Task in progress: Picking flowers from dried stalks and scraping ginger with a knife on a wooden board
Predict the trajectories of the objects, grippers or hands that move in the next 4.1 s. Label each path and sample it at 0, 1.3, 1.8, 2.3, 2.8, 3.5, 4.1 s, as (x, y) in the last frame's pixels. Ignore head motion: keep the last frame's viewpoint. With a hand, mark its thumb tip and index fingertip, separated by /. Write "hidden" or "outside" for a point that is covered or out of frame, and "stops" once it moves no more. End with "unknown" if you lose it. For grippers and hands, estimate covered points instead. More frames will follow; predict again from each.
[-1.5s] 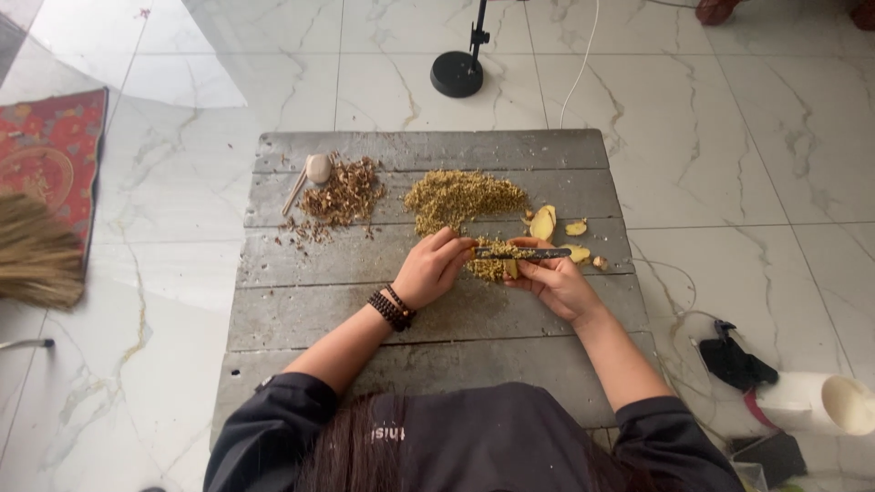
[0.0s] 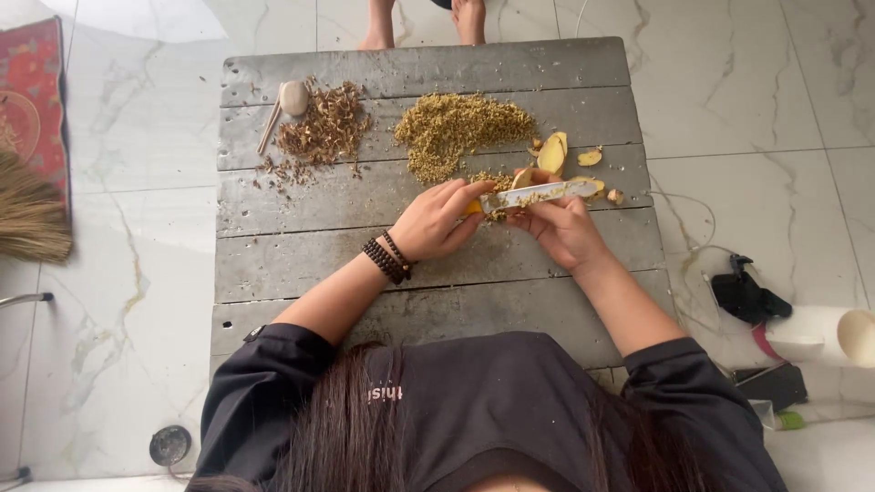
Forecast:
knife with yellow handle: (517, 198) (495, 174) (500, 172) (493, 182) (467, 180) (494, 196) (460, 218)
ginger slice: (522, 182) (562, 167) (569, 170) stops
left hand: (482, 212)/(490, 183) (471, 196)/(470, 172) (471, 201)/(469, 164) (470, 203)/(468, 170) (440, 195)/(442, 170) (453, 221)/(470, 222) (425, 236)/(439, 244)
right hand: (532, 202)/(529, 174) (564, 176)/(564, 155) (472, 229)/(471, 182) (496, 214)/(510, 156) (501, 208)/(520, 153) (469, 248)/(454, 215) (478, 236)/(481, 176)

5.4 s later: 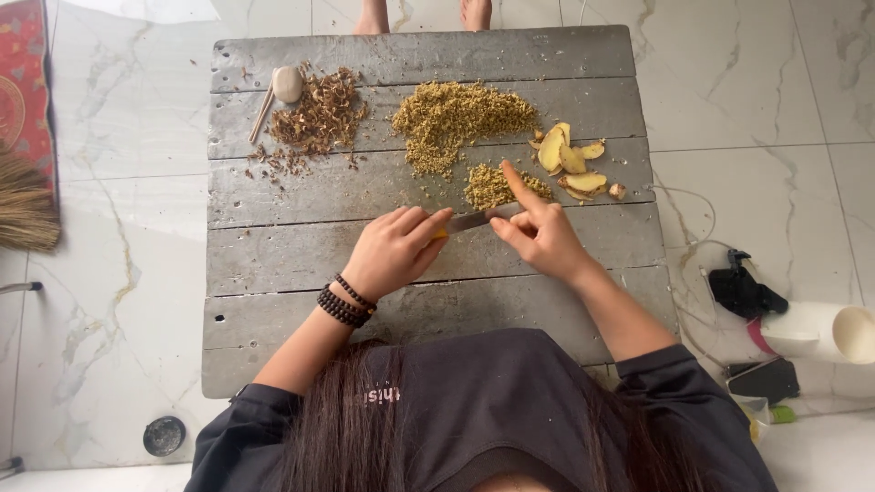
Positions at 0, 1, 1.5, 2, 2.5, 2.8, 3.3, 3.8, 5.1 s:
knife with yellow handle: (468, 221) (463, 207) (458, 214) (484, 226) (494, 225) (490, 225) (489, 222) (491, 208) (492, 215)
ginger slice: (571, 160) (572, 156) (567, 159) (493, 200) (481, 215) (479, 216) (478, 212) hidden hidden
left hand: (438, 231)/(445, 210) (430, 229)/(446, 202) (439, 235)/(426, 184) (462, 240)/(462, 195) (479, 234)/(485, 179) (476, 233)/(489, 182) (475, 231)/(489, 181) (470, 221)/(490, 182) (470, 226)/(489, 190)
right hand: (496, 220)/(503, 158) (584, 161)/(584, 134) (558, 170)/(573, 150) (504, 211)/(503, 178) (501, 217)/(491, 187) (493, 214)/(481, 187) (493, 212)/(481, 186) (489, 211)/(481, 191) (490, 213)/(484, 201)

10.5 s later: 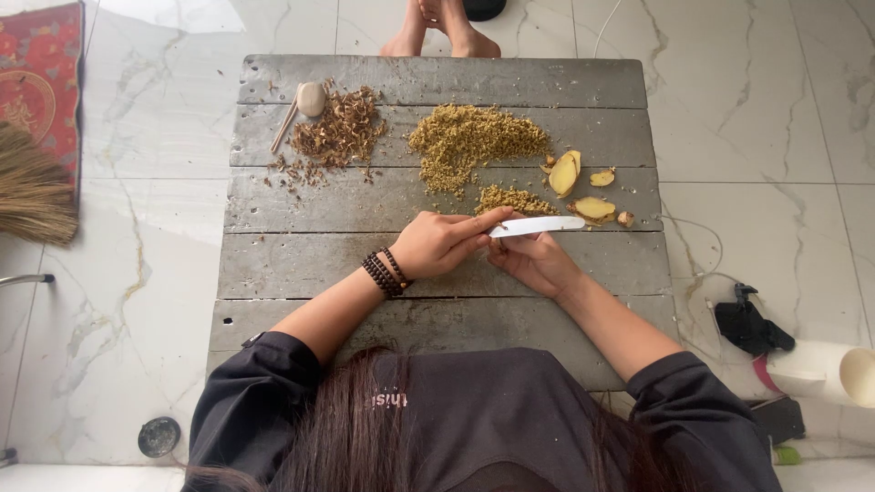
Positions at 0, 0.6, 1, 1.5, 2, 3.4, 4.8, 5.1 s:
knife with yellow handle: (509, 228) (506, 223) (506, 228) (359, 146) (354, 155) (365, 129) (500, 223) (497, 222)
ginger slice: hidden (495, 241) (494, 243) (491, 239) (488, 253) (480, 285) (494, 239) (492, 240)
left hand: (483, 242)/(508, 208) (480, 238)/(499, 205) (479, 239)/(501, 207) (345, 140)/(381, 136) (376, 158)/(393, 163) (361, 159)/(370, 151) (476, 236)/(494, 200) (473, 235)/(494, 203)
right hand: (507, 239)/(503, 217) (504, 236)/(497, 215) (503, 237)/(496, 218) (500, 235)/(486, 218) (497, 247)/(481, 230) (484, 283)/(463, 276) (506, 228)/(496, 203) (502, 232)/(492, 207)

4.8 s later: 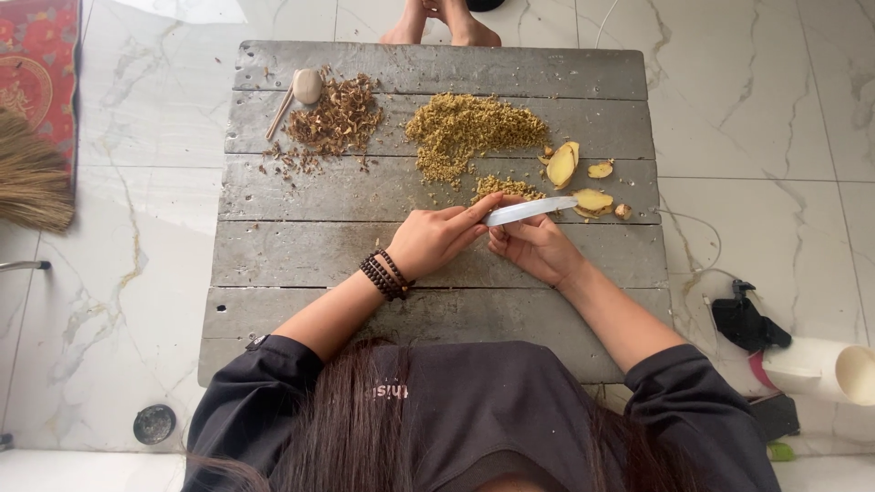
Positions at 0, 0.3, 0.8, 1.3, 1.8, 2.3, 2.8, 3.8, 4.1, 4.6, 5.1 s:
knife with yellow handle: (503, 216) (500, 215) (499, 230) (495, 226) (496, 234) (497, 221) (497, 219) (497, 220) (497, 221) (497, 213) (496, 205)
right hand: (509, 221)/(499, 196) (505, 226)/(495, 200) (502, 228)/(495, 195) (501, 228)/(494, 196) (505, 225)/(495, 200) (501, 227)/(497, 202) (503, 224)/(497, 202) (503, 225)/(491, 206) (501, 226)/(489, 205) (502, 222)/(488, 217) (493, 229)/(481, 217)

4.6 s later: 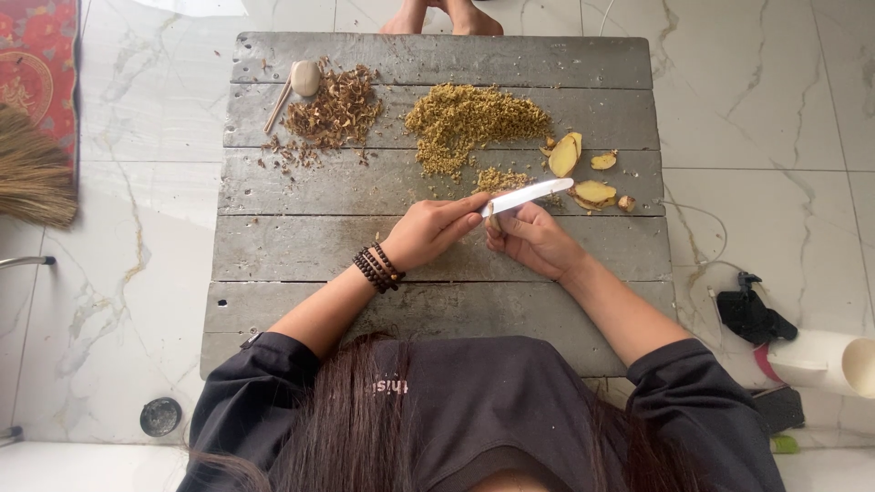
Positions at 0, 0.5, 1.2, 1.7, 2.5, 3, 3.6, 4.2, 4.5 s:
ginger slice: (494, 221) (491, 216) (491, 201) (488, 204) (488, 206) (489, 215) stops
left hand: (471, 219)/(490, 195) (472, 212)/(488, 184) (477, 223)/(488, 177) (475, 217)/(490, 177) (474, 221)/(489, 180) (476, 222)/(491, 181) (477, 219)/(492, 185) (476, 218)/(491, 180) (477, 220)/(489, 174)
right hand: (504, 214)/(490, 209) (495, 221)/(483, 209) (498, 214)/(486, 196) (499, 213)/(485, 198) (499, 214)/(484, 200) (498, 213)/(484, 191) (497, 213)/(485, 194) (501, 212)/(484, 197) (497, 215)/(483, 206)

